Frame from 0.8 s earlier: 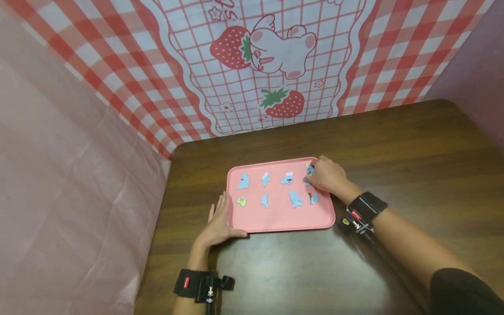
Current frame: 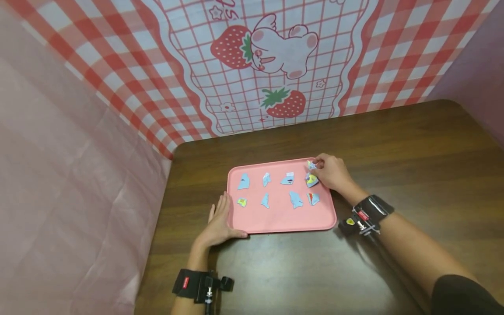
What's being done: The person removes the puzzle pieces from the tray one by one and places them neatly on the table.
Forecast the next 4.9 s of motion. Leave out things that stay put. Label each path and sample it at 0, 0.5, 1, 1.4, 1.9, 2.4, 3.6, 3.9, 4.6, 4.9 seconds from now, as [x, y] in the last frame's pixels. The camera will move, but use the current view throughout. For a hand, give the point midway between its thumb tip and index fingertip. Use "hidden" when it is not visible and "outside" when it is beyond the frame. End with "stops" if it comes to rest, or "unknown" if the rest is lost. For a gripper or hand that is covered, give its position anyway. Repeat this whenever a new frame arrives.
blue and yellow puzzle piece: [312, 176] [315, 172] [327, 166] [333, 165] [340, 167] [341, 168] stops
right hand: [316, 166] [321, 163] [335, 158] [341, 157] [348, 160] [349, 162] [331, 176] [323, 187] [318, 198] [318, 199]

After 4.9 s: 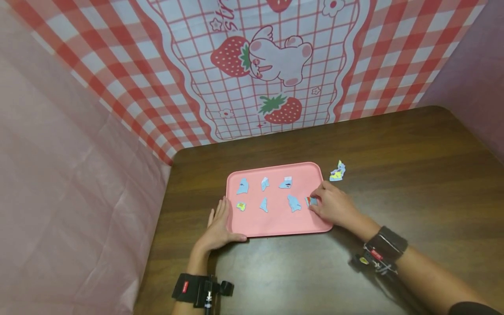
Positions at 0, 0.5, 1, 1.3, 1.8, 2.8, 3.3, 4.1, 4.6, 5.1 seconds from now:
blue puzzle piece with red stripe: [311, 202] [310, 202] [310, 202] [313, 199] [326, 192] [339, 195] stops
right hand: [315, 201] [315, 202] [317, 199] [320, 196] [331, 189] [346, 190] [347, 191] [345, 190] [334, 190] [316, 193]

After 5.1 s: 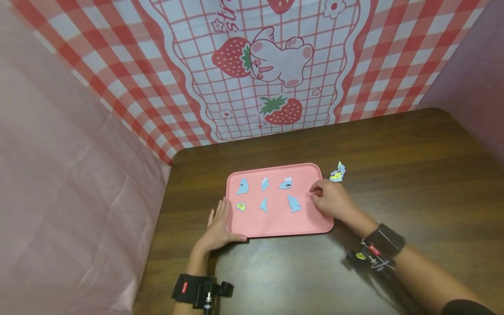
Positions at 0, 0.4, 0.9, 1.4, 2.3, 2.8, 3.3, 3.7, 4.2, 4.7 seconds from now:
plain light blue puzzle piece: [295, 204] [295, 204] [293, 201] [293, 203] [295, 205] [299, 202] [313, 192] [328, 183] [341, 177] [355, 174]
right hand: [316, 194] [305, 198] [297, 202] [297, 203] [301, 201] [304, 198] [318, 187] [333, 180] [347, 173] [359, 171]

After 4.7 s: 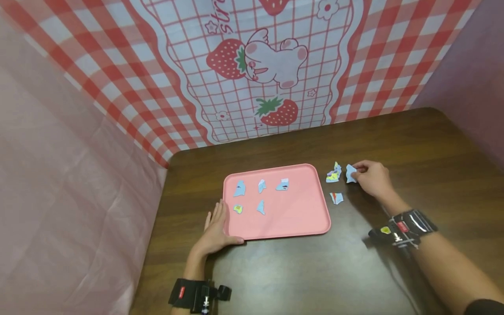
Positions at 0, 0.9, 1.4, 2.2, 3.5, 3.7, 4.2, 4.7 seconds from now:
right hand: [355, 171] [361, 169] [362, 168] [350, 169] [294, 181] [292, 181] stops

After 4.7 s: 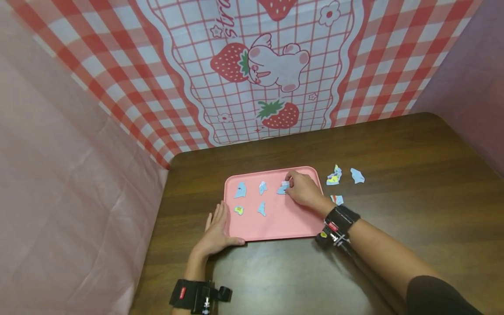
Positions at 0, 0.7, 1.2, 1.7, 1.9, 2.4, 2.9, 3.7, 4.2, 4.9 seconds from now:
blue puzzle piece with pale square and black mark: [283, 188] [286, 191] [291, 191] [297, 189] [305, 189] [331, 189] [353, 189] [365, 193] stops
right hand: [291, 185] [293, 187] [298, 185] [305, 185] [312, 185] [338, 185] [358, 185] [370, 186] stops

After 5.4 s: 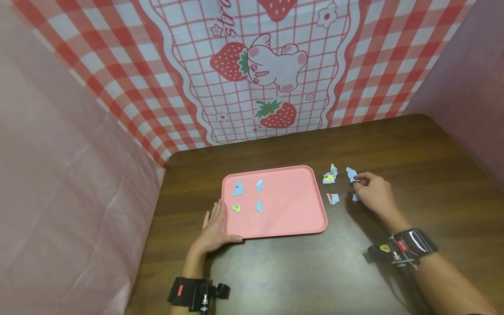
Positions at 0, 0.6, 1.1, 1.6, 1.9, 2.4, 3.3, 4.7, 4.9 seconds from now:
right hand: [358, 181] [331, 181] [316, 179] [313, 181] [308, 179] [287, 175] [267, 182] [268, 180] [272, 178]

